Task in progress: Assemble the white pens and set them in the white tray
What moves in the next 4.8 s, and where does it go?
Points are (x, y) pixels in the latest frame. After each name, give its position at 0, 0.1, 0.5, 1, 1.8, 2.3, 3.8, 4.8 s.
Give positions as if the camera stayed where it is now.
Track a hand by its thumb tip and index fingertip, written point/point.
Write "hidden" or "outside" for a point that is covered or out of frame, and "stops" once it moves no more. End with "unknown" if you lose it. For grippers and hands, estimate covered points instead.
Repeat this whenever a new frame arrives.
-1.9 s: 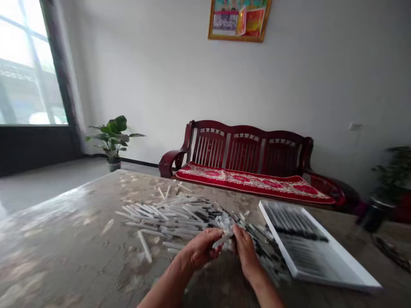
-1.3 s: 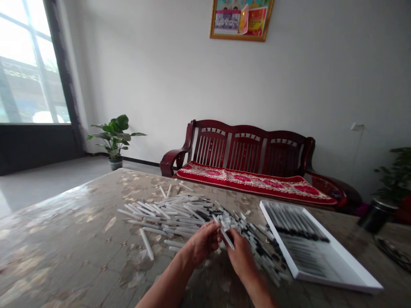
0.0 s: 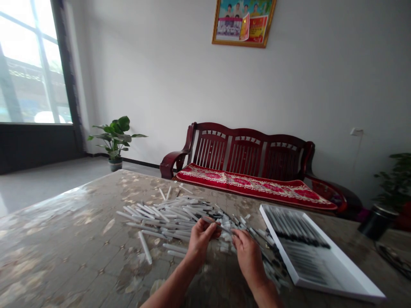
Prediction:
white pen: (221, 227) (222, 227) (227, 230) (283, 233) hidden hidden hidden hidden
left hand: (218, 223)/(213, 223) (219, 224)/(214, 223) (222, 228)/(217, 225) (206, 217)/(207, 219) (211, 222)/(212, 225) (242, 287)/(239, 244) (189, 249)/(197, 246) (217, 232)/(217, 236)
right hand: (235, 235)/(229, 231) (234, 235)/(228, 233) (238, 236)/(233, 240) (285, 233)/(279, 231) (311, 240)/(302, 235) (257, 273)/(257, 248) (238, 261)/(226, 249) (268, 245)/(260, 239)

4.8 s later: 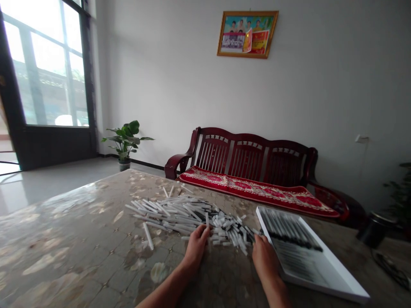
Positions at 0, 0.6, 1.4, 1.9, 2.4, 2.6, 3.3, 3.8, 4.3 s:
white pen: hidden hidden hidden (199, 222) (205, 225) (205, 225) (216, 235) (208, 229) (208, 228)
thin pen refill: hidden hidden hidden (234, 238) (225, 238) (222, 237) hidden hidden hidden
left hand: (211, 226)/(212, 232) (211, 230)/(214, 229) (207, 242)/(211, 239) (205, 221)/(201, 219) (198, 220)/(197, 222) (202, 219)/(199, 223) (218, 232)/(215, 235) (211, 227)/(209, 228) (212, 226)/(208, 227)
right hand: (260, 244)/(254, 238) (260, 247)/(254, 242) (260, 245)/(256, 244) (237, 244)/(234, 242) (235, 246)/(228, 240) (235, 247)/(227, 241) (244, 235)/(240, 224) (260, 255)/(255, 254) (259, 253)/(254, 254)

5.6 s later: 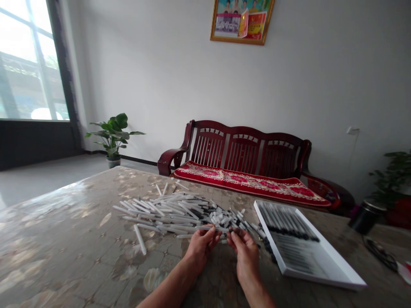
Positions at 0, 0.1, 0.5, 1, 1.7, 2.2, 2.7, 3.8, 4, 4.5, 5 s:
white pen: (208, 228) (208, 228) (209, 228) (212, 229) (214, 228) (217, 234) (218, 234) (217, 235) (218, 235) (216, 234) (205, 222)
left hand: (217, 228)/(213, 227) (218, 228)/(213, 228) (218, 229)/(213, 228) (219, 230)/(214, 228) (219, 228)/(214, 229) (219, 230)/(215, 231) (220, 231)/(216, 232) (219, 231)/(215, 232) (220, 231)/(216, 232) (213, 238)/(219, 230) (208, 220)/(206, 223)
right hand: (233, 231)/(235, 229) (233, 232)/(234, 230) (232, 232)/(233, 230) (234, 231)/(236, 230) (230, 231)/(229, 229) (231, 233)/(229, 244) (230, 236)/(228, 244) (228, 236)/(229, 250) (230, 232)/(229, 252) (233, 235)/(232, 256) (228, 246)/(221, 244)

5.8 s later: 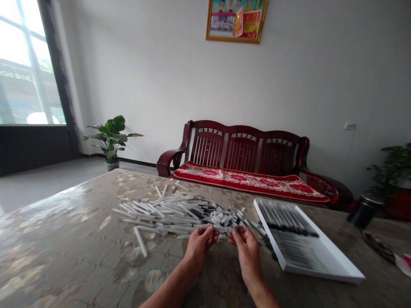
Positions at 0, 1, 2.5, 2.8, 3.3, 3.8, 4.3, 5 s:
white pen: (209, 227) (219, 234) (294, 231) hidden hidden hidden hidden hidden
left hand: (216, 224)/(212, 227) (219, 230)/(215, 230) (209, 223)/(205, 221) (206, 221)/(202, 220) (185, 215)/(188, 216) (202, 222)/(205, 232) (205, 221)/(204, 226) (203, 221)/(203, 224)
right hand: (233, 229)/(234, 229) (231, 233)/(230, 233) (297, 233)/(292, 235) (298, 233)/(290, 234) (228, 232)/(223, 231) (216, 231)/(212, 231) (244, 228)/(241, 229) (258, 240)/(254, 235)

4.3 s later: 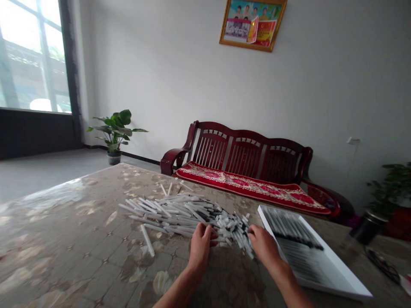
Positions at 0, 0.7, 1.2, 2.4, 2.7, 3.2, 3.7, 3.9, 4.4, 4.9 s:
white pen barrel: (210, 230) (210, 229) (206, 226) (204, 226) (207, 226) (209, 230) (215, 232) (217, 233) (220, 234) (223, 236)
thin pen refill: hidden hidden (255, 232) (223, 226) hidden hidden hidden hidden hidden hidden
left hand: (212, 225)/(212, 229) (211, 225)/(210, 227) (215, 223)/(210, 227) (208, 225)/(208, 223) (212, 226)/(210, 225) (218, 229)/(213, 228) (226, 233)/(220, 233) (228, 234)/(222, 234) stops
right hand: (249, 235)/(246, 236) (263, 248)/(259, 243) (254, 247)/(253, 247) (226, 230)/(225, 225) (255, 234)/(252, 234) (271, 252)/(263, 252) (239, 244)/(234, 238) (238, 244)/(233, 235) stops

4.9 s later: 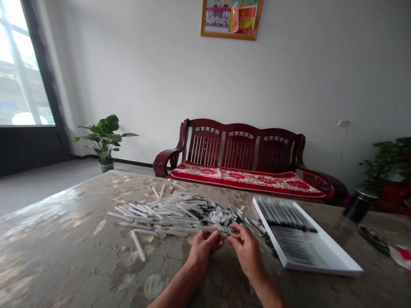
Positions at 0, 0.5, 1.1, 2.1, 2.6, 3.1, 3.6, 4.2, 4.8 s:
white pen barrel: (215, 231) (218, 234) (219, 236) (220, 236) (216, 252) (218, 234) (210, 227) (211, 227) (214, 229)
translucent pen cap: hidden hidden hidden hidden hidden hidden (241, 231) (236, 232) (229, 235)
left hand: (220, 231)/(216, 232) (221, 232)/(216, 233) (222, 233)/(217, 235) (224, 235)/(219, 236) (228, 238)/(231, 260) (221, 228)/(219, 231) (218, 226)/(214, 228) (218, 226)/(214, 228) (219, 231)/(215, 231)
right hand: (230, 235)/(229, 228) (231, 232)/(228, 242) (229, 233)/(229, 247) (230, 230)/(229, 248) (236, 231)/(239, 250) (251, 241)/(244, 237) (244, 229)/(241, 227) (235, 232)/(236, 231) (231, 235)/(232, 235)

